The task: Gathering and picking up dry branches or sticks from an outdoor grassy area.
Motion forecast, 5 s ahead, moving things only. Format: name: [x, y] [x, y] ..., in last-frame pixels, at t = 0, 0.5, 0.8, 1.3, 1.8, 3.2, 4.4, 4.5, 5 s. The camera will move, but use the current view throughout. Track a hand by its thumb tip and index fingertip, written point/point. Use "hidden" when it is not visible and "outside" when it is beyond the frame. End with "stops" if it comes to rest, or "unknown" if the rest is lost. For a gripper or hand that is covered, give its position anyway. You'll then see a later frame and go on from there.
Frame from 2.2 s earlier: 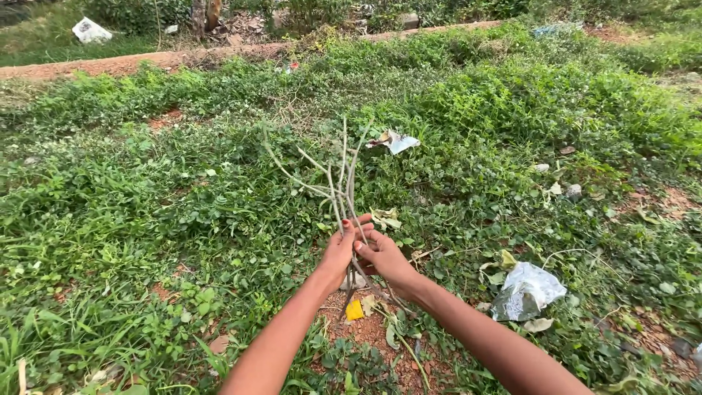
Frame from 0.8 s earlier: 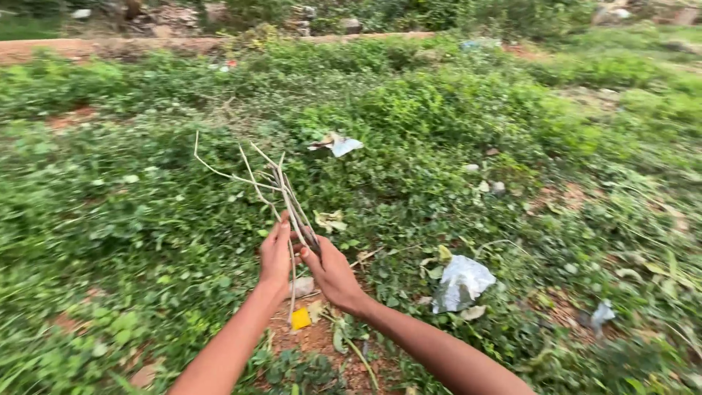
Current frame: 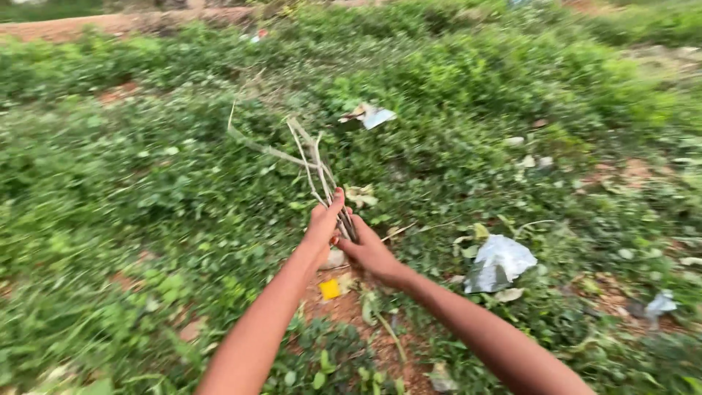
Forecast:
bundle of dry sticks: [327, 192] [293, 235] [394, 240] [363, 245] [402, 219] [457, 205] [368, 246] [419, 234] [365, 234]
left hand: [339, 195]/[345, 201] [301, 227]/[306, 247] [294, 252]/[293, 270] [293, 241]/[285, 253] [265, 239]/[254, 254] [258, 244]/[257, 260] [297, 257]/[291, 262] [300, 259]/[292, 263] [311, 267]/[304, 269]
right hand: [338, 238]/[341, 220] [304, 248]/[303, 265] [394, 245]/[393, 252] [369, 264]/[366, 266] [391, 234]/[392, 243] [439, 210]/[431, 219] [377, 262]/[377, 265] [415, 246]/[413, 248] [371, 240]/[370, 242]

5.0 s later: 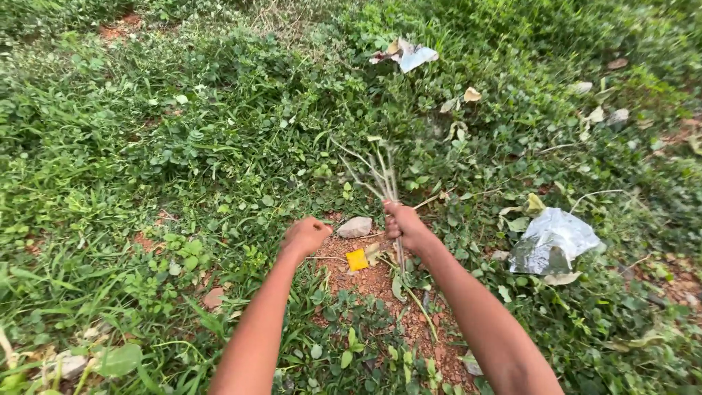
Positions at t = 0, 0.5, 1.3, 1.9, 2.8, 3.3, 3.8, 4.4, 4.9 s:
bundle of dry sticks: [389, 195] [458, 199] [415, 282] [532, 188] [468, 180] [439, 208] [575, 154] [587, 163] [472, 217]
yellow square piece: [356, 259] [356, 259] [356, 259] [639, 146] outside stops
left hand: [331, 230]/[324, 230] [339, 212]/[316, 209] [361, 191]/[327, 180] [380, 195]/[351, 184] [333, 186]/[308, 186] [314, 189]/[293, 191] [348, 191]/[326, 192] [362, 206]/[337, 201] [399, 218]/[373, 201]
right hand: [396, 202]/[395, 205] [467, 227]/[466, 226] [447, 292]/[454, 291] [559, 225]/[562, 230] [496, 203]/[494, 213] [467, 231]/[464, 220] [587, 183]/[590, 187] [566, 190]/[568, 194] [476, 221]/[474, 226]

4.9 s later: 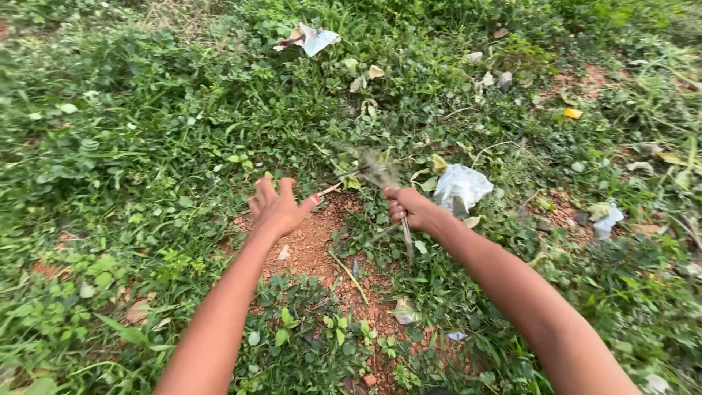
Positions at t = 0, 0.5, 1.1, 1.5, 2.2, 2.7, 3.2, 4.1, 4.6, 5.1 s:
bundle of dry sticks: [387, 184] [447, 175] [481, 175] [416, 142] [420, 138] [286, 70] [287, 131] [287, 132] [396, 230] [446, 173]
left hand: [314, 195]/[289, 183] [308, 206]/[283, 186] [348, 213]/[335, 179] [344, 244]/[346, 206] [282, 244]/[293, 209] [164, 190]/[199, 154] [141, 223]/[152, 188] [164, 219]/[116, 172] [154, 228]/[178, 197] [228, 218]/[250, 198]
right hand: [392, 187]/[390, 192] [448, 181]/[445, 189] [470, 179]/[466, 182] [411, 155]/[413, 164] [419, 144]/[418, 158] [285, 90]/[292, 101] [291, 148]/[296, 157] [302, 158]/[312, 149] [409, 227]/[420, 228] [462, 185]/[463, 192]

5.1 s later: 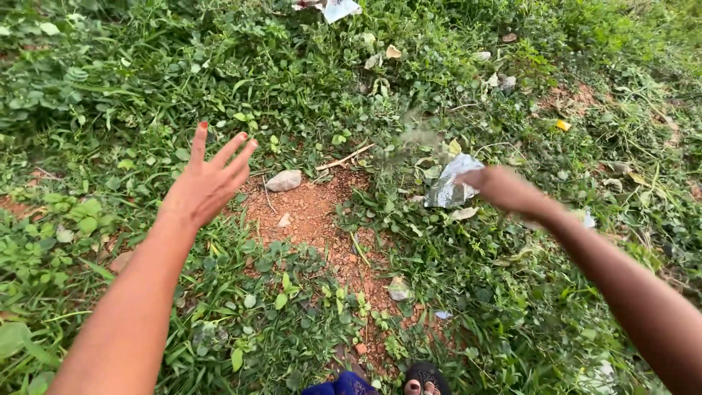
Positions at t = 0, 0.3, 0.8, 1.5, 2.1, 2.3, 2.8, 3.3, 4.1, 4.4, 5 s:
bundle of dry sticks: [444, 162] [444, 152] [432, 163] [440, 159] [446, 202] [453, 192] [435, 212] [425, 191] [415, 221] [414, 219] [407, 185]
thin green stem: [360, 249] [360, 249] [360, 249] [360, 249] [360, 249] [360, 249] [360, 249] [330, 212] [292, 188] stops
left hand: [215, 179]/[241, 162] [237, 174]/[256, 160] [265, 183]/[290, 170] [258, 186]/[285, 176] [261, 191]/[278, 179] [276, 203]/[282, 173] [250, 136]/[224, 127] [279, 200]/[257, 170] [252, 230]/[248, 200] [249, 229]/[242, 196] [220, 202]/[236, 166]
right hand: [459, 176]/[457, 184] [466, 171]/[469, 178] [449, 181]/[463, 196] [462, 180]/[468, 185] [456, 218]/[464, 232] [468, 210]/[473, 223] [462, 228]/[461, 237] [441, 202]/[441, 211] [428, 236]/[432, 247] [428, 237]/[429, 247] [414, 202]/[414, 219]

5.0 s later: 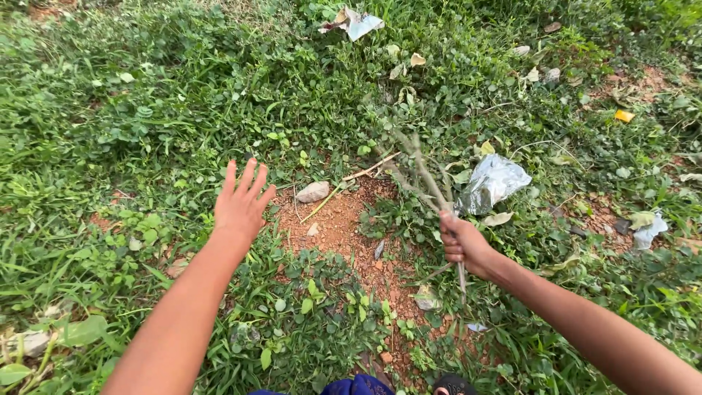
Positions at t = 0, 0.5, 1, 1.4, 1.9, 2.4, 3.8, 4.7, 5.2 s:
bundle of dry sticks: [437, 197] [378, 214] [377, 243] [404, 224] [394, 215] [410, 177] [512, 136] [457, 237] [582, 166]
left hand: [259, 218]/[272, 185] [238, 225]/[245, 202] [220, 246]/[225, 216] [212, 248]/[221, 221] [211, 252]/[216, 228] [226, 251]/[232, 227] [335, 234]/[346, 207] [440, 250]/[429, 201] [480, 233]/[445, 203]
right hand: [444, 215]/[445, 232] [387, 232]/[393, 243] [405, 251]/[412, 260] [420, 243]/[415, 237] [411, 231]/[419, 236] [431, 195]/[443, 201] [513, 155]/[519, 168] [480, 251]/[476, 254] [576, 199]/[568, 203]

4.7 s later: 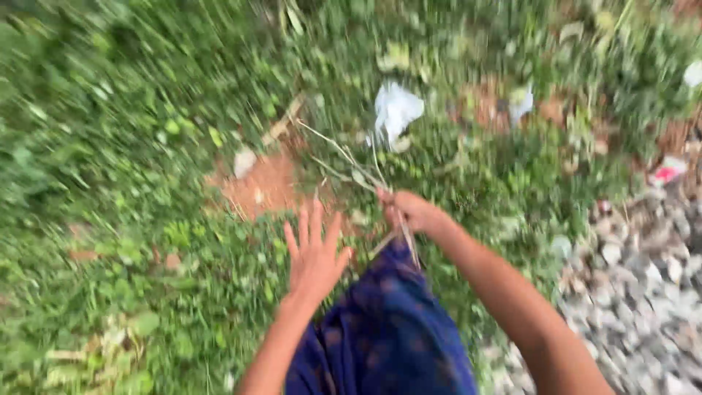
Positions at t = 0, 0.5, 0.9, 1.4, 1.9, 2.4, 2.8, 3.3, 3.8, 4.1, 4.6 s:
bundle of dry sticks: [371, 183] [465, 85] [309, 185] [460, 71] [443, 161] [468, 144] [411, 194] [451, 143] [462, 169] [427, 184] [435, 186]
left hand: [350, 250]/[336, 214] [373, 229]/[349, 202] [360, 192]/[337, 171] [340, 226]/[321, 211] [372, 212]/[351, 198] [402, 212]/[385, 200] [419, 221]/[401, 208] [412, 240]/[397, 225] [424, 242]/[408, 229] [421, 239]/[404, 227] [420, 232]/[404, 220]
right hand: [389, 190]/[386, 194] [457, 124]/[453, 124] [326, 215]/[318, 207] [447, 83]/[445, 100] [446, 176]/[441, 180] [460, 164]/[455, 176] [423, 208]/[417, 211] [453, 167]/[445, 182] [454, 186]/[445, 200] [422, 204]/[419, 215] [433, 202]/[431, 215]

